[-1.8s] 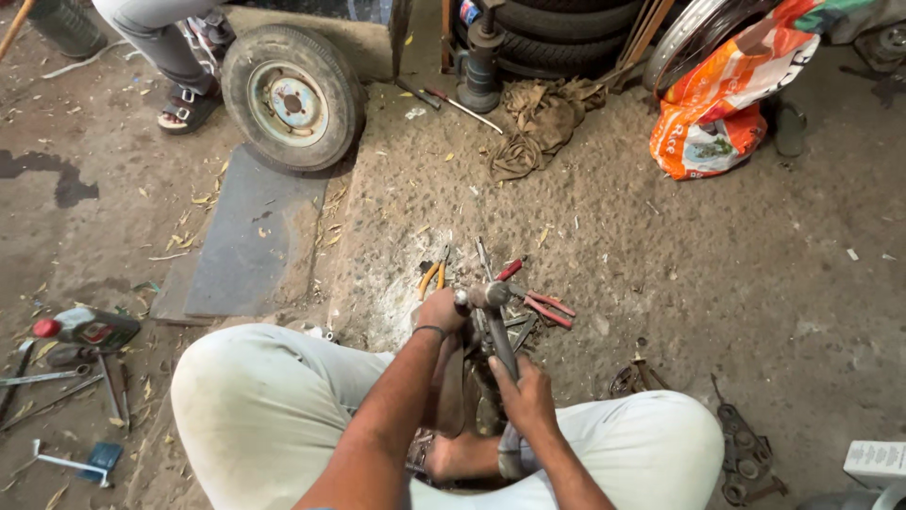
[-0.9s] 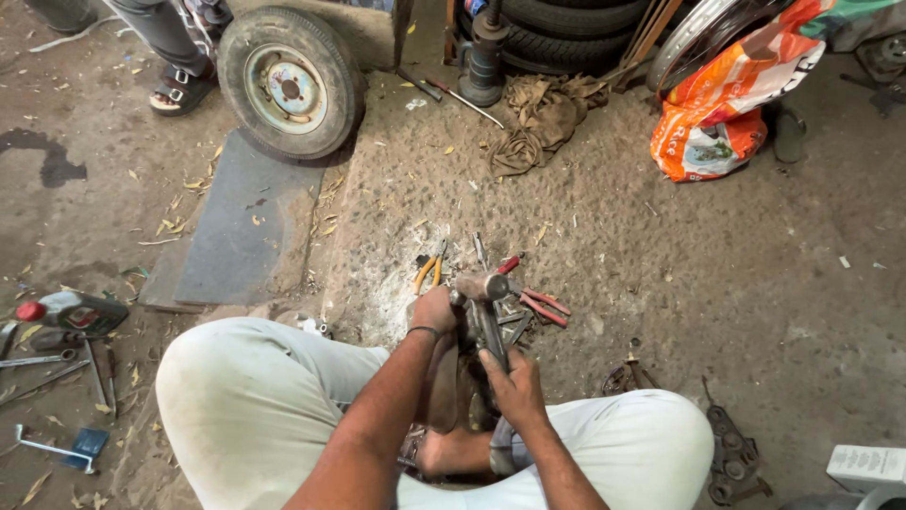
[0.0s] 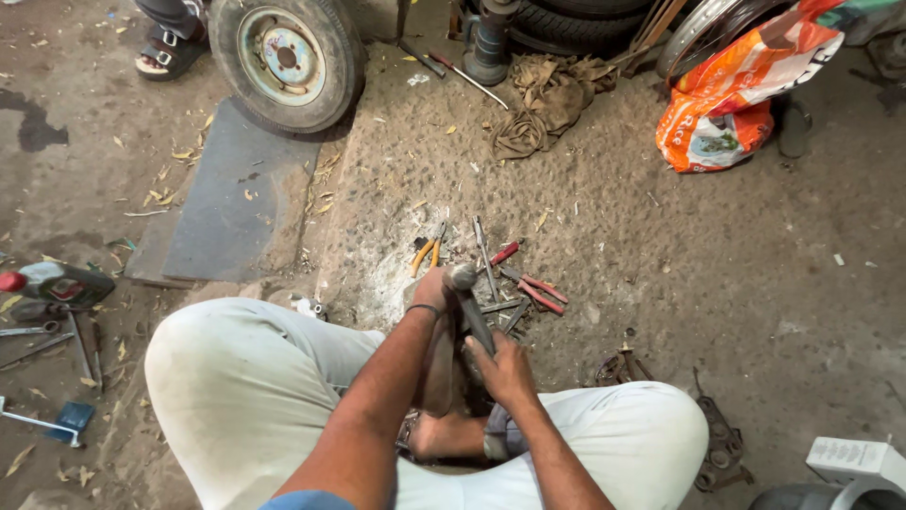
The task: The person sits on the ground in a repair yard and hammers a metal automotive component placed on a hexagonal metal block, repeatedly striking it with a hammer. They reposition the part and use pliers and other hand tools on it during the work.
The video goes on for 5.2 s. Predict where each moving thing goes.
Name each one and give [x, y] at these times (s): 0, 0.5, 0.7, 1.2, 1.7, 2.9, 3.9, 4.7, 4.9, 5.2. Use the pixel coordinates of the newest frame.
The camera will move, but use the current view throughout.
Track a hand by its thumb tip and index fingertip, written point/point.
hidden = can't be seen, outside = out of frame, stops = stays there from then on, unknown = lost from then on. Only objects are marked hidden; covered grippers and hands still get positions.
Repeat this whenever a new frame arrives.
steel-handled sledge hammer: [466, 297] [476, 292] [486, 285] [470, 305] [716, 299] [544, 269] [477, 288] [531, 320] stops
blue steel punch: hidden hidden [455, 271] [466, 270] [476, 269] [470, 275] hidden [438, 254] [446, 255] [452, 273]
left hand: [464, 288]/[461, 282] [468, 289]/[469, 277] [464, 279]/[461, 272] [474, 276]/[472, 277] [478, 279]/[476, 276] [472, 282]/[473, 273] [476, 274]/[478, 277] [461, 248]/[453, 253] [469, 253]/[457, 255] [470, 275]/[458, 275]
right hand: [469, 340]/[483, 349] [474, 337]/[479, 345] [485, 337]/[492, 348] [469, 347]/[480, 351] [543, 303]/[548, 301] [520, 328]/[523, 336] [473, 322]/[486, 330] [510, 362]/[522, 380] stops

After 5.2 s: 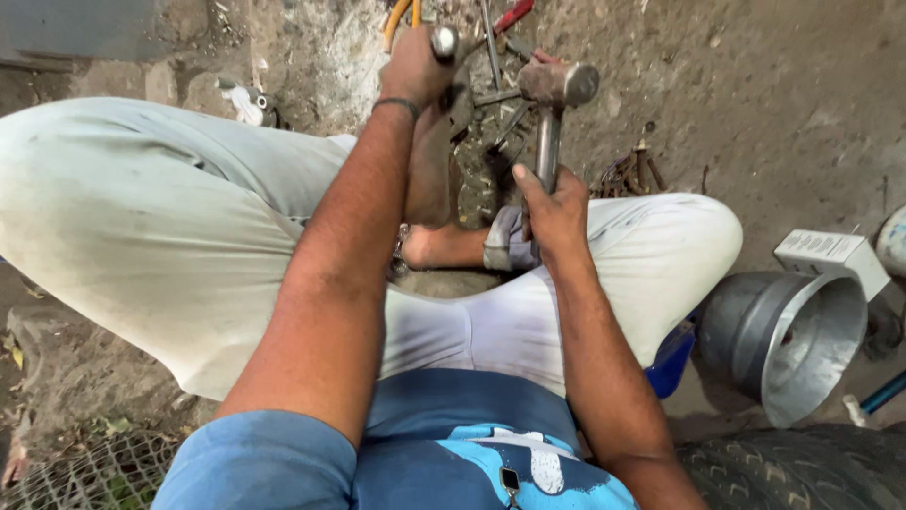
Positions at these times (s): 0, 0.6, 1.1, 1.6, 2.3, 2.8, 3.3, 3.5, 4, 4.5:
steel-handled sledge hammer: [552, 113] [511, 72] [545, 71] outside [575, 121] [566, 107] [493, 77] outside [521, 94] hidden
blue steel punch: [443, 45] [470, 45] [467, 45] [474, 58] [388, 21] [435, 38] [456, 56] [463, 46] [470, 48] [471, 53]
left hand: [468, 48]/[451, 48] [471, 56]/[470, 48] [466, 54]/[464, 45] [466, 71]/[474, 47] [427, 7]/[424, 19] [469, 33]/[459, 47] [465, 56]/[465, 32] [463, 52]/[467, 31] [465, 52]/[468, 35] [468, 58]/[466, 44]
right hand: [520, 169]/[530, 190] [498, 116]/[508, 140] [514, 117]/[526, 139] [816, 117]/[750, 104] [526, 173]/[536, 197] [521, 160]/[532, 177] [486, 132]/[506, 140] [583, 90]/[600, 103] [506, 143]/[524, 152] outside

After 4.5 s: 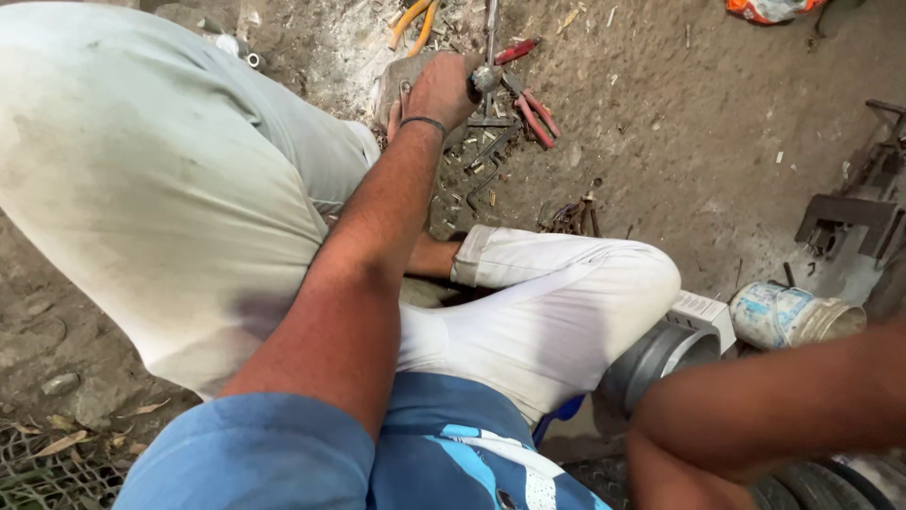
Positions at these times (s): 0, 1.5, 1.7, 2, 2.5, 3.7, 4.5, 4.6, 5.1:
steel-handled sledge hammer: hidden [853, 222] [680, 177] [524, 136] [833, 197] [642, 130] [578, 192] [576, 184] [544, 184]
blue steel punch: [481, 82] [476, 78] [481, 78] [468, 72] [424, 18] [463, 82] [465, 3] [473, 11] [505, 48]
left hand: [478, 85]/[479, 72] [479, 80]/[480, 59] [471, 85]/[476, 70] [474, 69]/[473, 51] [463, 14]/[452, 25] [460, 79]/[459, 74] [503, 19]/[486, 22] [508, 29]/[491, 30] [524, 77]/[507, 74]
right hand: [895, 234]/outside [711, 177]/[707, 196] unknown

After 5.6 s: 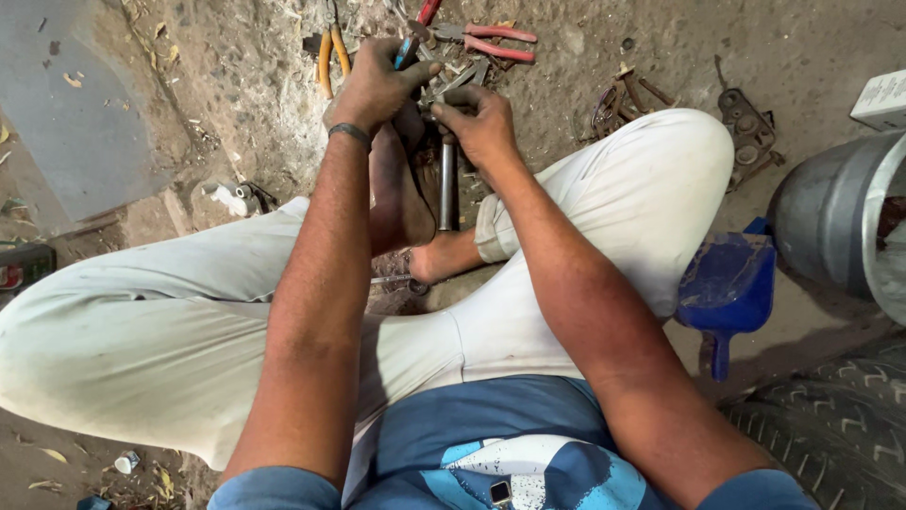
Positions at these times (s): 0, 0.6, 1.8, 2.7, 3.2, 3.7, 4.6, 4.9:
blue steel punch: [406, 51] [402, 42] [423, 53] [409, 51] [433, 102] [451, 87] [430, 108] [424, 98]
small metal automotive component: [450, 85] [451, 82] [461, 67] [456, 59] hidden hidden [373, 90] [373, 93]
left hand: [435, 68]/[416, 70] [423, 54]/[412, 56] [454, 54]/[446, 45] [449, 54]/[445, 45] [429, 28]/[420, 23] unknown
right hand: [434, 108]/[439, 99] [453, 94]/[457, 89] [473, 71]/[468, 62] [454, 110]/[457, 62] [424, 121]/[426, 122] [439, 114]/[444, 119] [421, 115]/[438, 114] [423, 127]/[441, 125]

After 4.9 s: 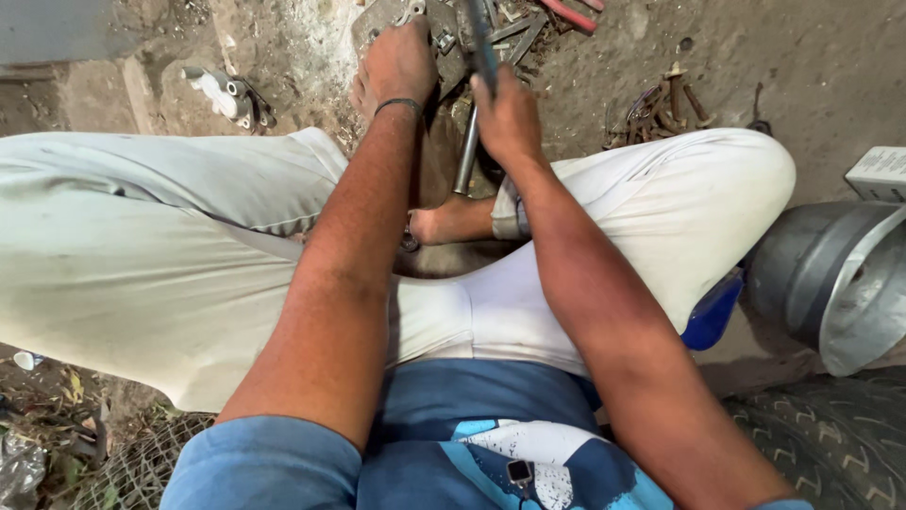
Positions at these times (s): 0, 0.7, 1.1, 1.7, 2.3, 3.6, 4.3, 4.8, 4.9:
blue steel punch: [481, 40] [510, 12] [516, 5] [462, 64] [483, 12] [475, 16] [493, 10] [492, 15] [495, 18]
left hand: [423, 42]/[424, 38] [420, 39]/[424, 34] [418, 42]/[426, 31] [415, 44]/[419, 36] [417, 41]/[421, 36] [415, 40]/[420, 31] [416, 47]/[417, 34] [418, 66]/[420, 60] [417, 73]/[419, 63]
right hand: [472, 73]/[489, 76] [487, 47]/[501, 59] [489, 38]/[502, 43] [460, 73]/[482, 84] [469, 58]/[489, 63] [457, 66]/[482, 77] [471, 34]/[485, 53] [469, 30]/[486, 45] [472, 30]/[488, 45]

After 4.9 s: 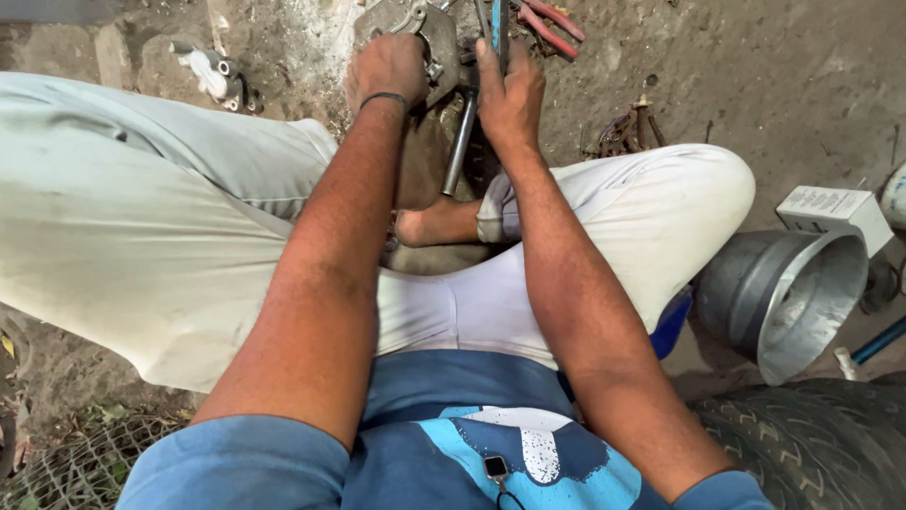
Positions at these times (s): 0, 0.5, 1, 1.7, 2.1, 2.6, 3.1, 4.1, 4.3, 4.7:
blue steel punch: [498, 28] [491, 57] [463, 94] [458, 109] [456, 110] [460, 84] [464, 24] stops
red-handled pliers: [545, 23] [545, 23] [545, 23] [545, 23] [545, 23] [545, 23] [537, 8] outside outside [446, 24]
small metal automotive component: [415, 21] [407, 37] [403, 34] [401, 36] [404, 32] [421, 29] outside outside outside outside
left hand: [412, 75]/[414, 67] [410, 74]/[414, 72] [411, 73]/[414, 74] [411, 73]/[414, 74] [420, 80]/[414, 75] [425, 46]/[415, 37] unknown
right hand: [480, 35]/[491, 52] [480, 77]/[491, 91] [458, 122]/[479, 130] [456, 127]/[477, 132] [457, 135]/[477, 139] [455, 129]/[471, 132] [540, 8]/[554, 4] outside [520, 31]/[525, 44] [445, 90]/[449, 43]

